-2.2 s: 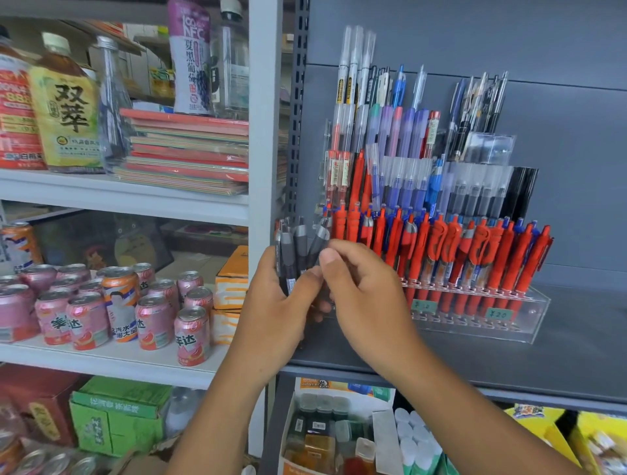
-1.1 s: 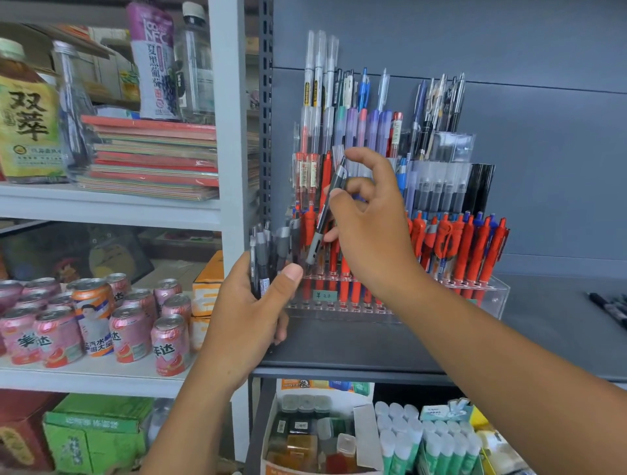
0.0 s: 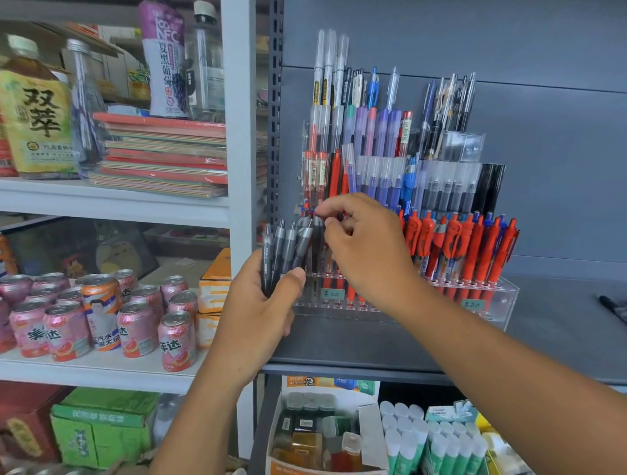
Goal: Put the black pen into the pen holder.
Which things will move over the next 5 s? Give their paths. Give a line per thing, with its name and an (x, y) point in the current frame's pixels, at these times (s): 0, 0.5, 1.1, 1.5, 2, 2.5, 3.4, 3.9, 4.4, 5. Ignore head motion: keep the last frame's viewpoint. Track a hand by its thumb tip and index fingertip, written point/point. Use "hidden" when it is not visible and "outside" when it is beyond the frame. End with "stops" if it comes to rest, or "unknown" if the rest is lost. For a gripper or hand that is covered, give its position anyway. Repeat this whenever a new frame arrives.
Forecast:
black pen with grey grip: hidden (303, 246) (335, 215) (348, 209) (339, 219) (331, 242) hidden hidden (331, 251) (331, 251)
black pen with grey grip: hidden hidden hidden hidden hidden hidden (305, 237) (342, 218) (354, 223) (346, 240)
left hand: (297, 265)/(298, 269) (305, 260)/(306, 265) (305, 254)/(309, 265) (284, 261)/(287, 275) (294, 255)/(301, 251) (297, 257)/(300, 241) (303, 259)/(308, 243) (293, 248)/(302, 249) (288, 271)/(298, 278) (304, 259)/(309, 267)
right hand: (330, 218)/(311, 210) (315, 225)/(307, 248) (346, 173)/(351, 144) (356, 178)/(357, 141) (341, 191)/(344, 158) (330, 215)/(329, 187) (312, 232)/(305, 233) (343, 199)/(351, 170) (352, 202)/(363, 157) (345, 218)/(345, 186)

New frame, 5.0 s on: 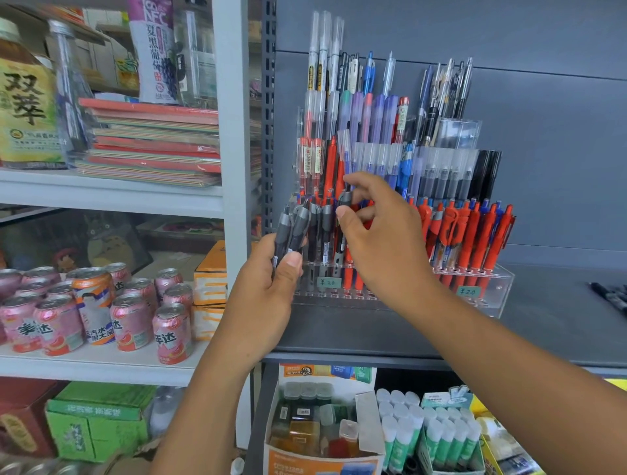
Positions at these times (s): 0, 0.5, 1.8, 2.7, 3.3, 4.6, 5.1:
black pen with grey grip: hidden hidden (366, 209) (359, 229) (355, 241) stops
black pen with grey grip: hidden hidden (300, 249) (306, 252) (373, 186) (371, 243) (383, 235)
left hand: (300, 246)/(305, 254) (305, 248)/(308, 258) (315, 253)/(300, 280) (321, 252)/(314, 277) (327, 267)/(312, 280) (321, 265)/(312, 268) (411, 293)/(387, 255)
right hand: (341, 205)/(341, 172) (332, 208)/(331, 186) (376, 181)/(378, 146) (324, 227)/(318, 232) (384, 153)/(385, 135) (377, 219)/(368, 194) (469, 268)/(455, 230)

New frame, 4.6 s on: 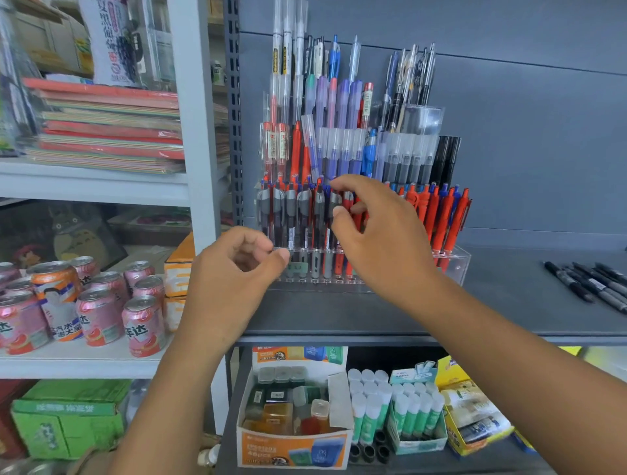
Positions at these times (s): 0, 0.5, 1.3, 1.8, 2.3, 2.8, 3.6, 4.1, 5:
second bunch of black pens: (586, 282) (586, 282) (586, 282) (586, 282) (583, 295) (560, 288) (557, 284) (554, 278) (538, 222)
left hand: (284, 250)/(274, 253) (369, 273)/(348, 238) (615, 277)/(576, 259) outside/(590, 269) outside/(599, 273) outside/(581, 275) (608, 273)/(570, 263) (599, 284)/(585, 273) (583, 223)/(581, 214)
right hand: (337, 203)/(328, 179) (422, 248)/(412, 213) outside outside outside outside outside outside outside

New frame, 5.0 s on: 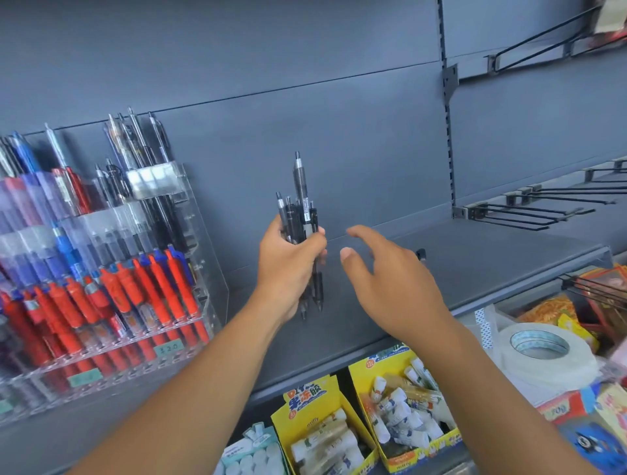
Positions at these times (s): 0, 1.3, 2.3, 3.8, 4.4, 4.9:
second bunch of black pens: (302, 240) (209, 289) outside (0, 362) outside outside
all-black pen: hidden hidden outside (5, 301) (35, 332) hidden
left hand: (319, 235)/(312, 227) (221, 298)/(213, 282) outside outside outside outside
right hand: (348, 247)/(348, 226) (193, 251)/(179, 220) outside outside (10, 318)/outside outside

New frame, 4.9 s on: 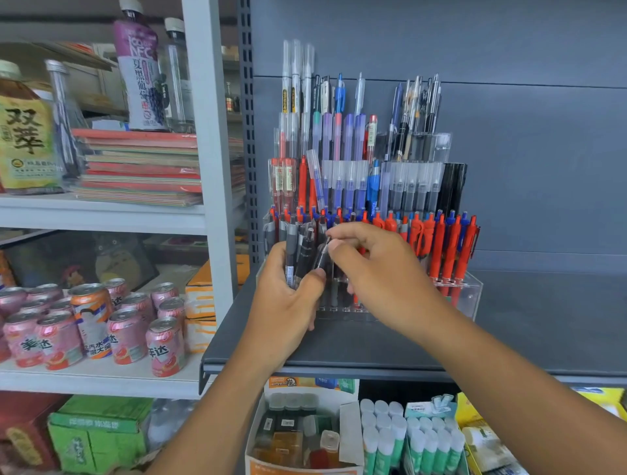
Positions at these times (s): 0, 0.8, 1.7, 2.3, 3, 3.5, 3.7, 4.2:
black pen with grey grip: (322, 257) (362, 215) (365, 242) (363, 257) stops
black pen with grey grip: hidden hidden (333, 248) (335, 250) (356, 242) (389, 220) (390, 220) (376, 252)
left hand: (320, 265)/(321, 251) (330, 260)/(323, 247) (335, 265)/(316, 269) (332, 267)/(328, 272) (326, 272)/(330, 265) (326, 274)/(333, 264) (327, 273)/(332, 261) (329, 266)/(329, 254)
right hand: (331, 239)/(320, 230) (375, 183)/(383, 159) (366, 211)/(366, 182) (366, 227)/(362, 204) (366, 212)/(369, 180) (387, 195)/(401, 163) (387, 195)/(401, 162) (384, 227)/(374, 212)

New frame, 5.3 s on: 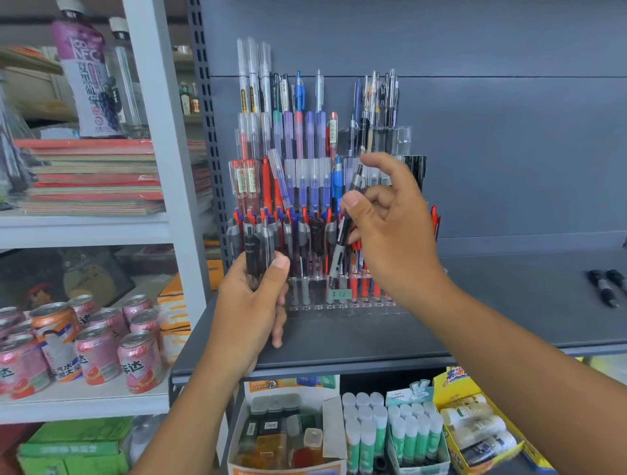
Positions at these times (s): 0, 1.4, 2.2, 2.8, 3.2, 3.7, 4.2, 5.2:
second bunch of black pens: (261, 259) (275, 259) (280, 256) (265, 251) (270, 255) (276, 251) (280, 250) hidden
black pen with grey grip: (346, 225) (356, 251) stops
black pen with grey grip: hidden hidden (306, 266) (377, 209) (374, 226) (370, 249) (369, 253) (369, 241)
black pen with grey grip: hidden hidden hidden hidden (282, 247) (284, 251) (287, 247) (381, 222)
all-black pen: hidden hidden hidden (260, 251) (263, 255) (269, 248) (272, 247) (285, 257)
left hand: (283, 253)/(280, 264) (286, 262)/(293, 256) (301, 264)/(310, 250) (281, 257)/(289, 256) (282, 266)/(280, 268) (279, 256)/(285, 280) (281, 261)/(282, 282) (275, 265)/(290, 275)
right hand: (347, 189)/(359, 155) (360, 222)/(347, 208) (296, 245)/(301, 237) (378, 188)/(388, 142) (373, 203)/(380, 165) (368, 226)/(370, 189) (365, 233)/(366, 199) (388, 176)/(400, 158)

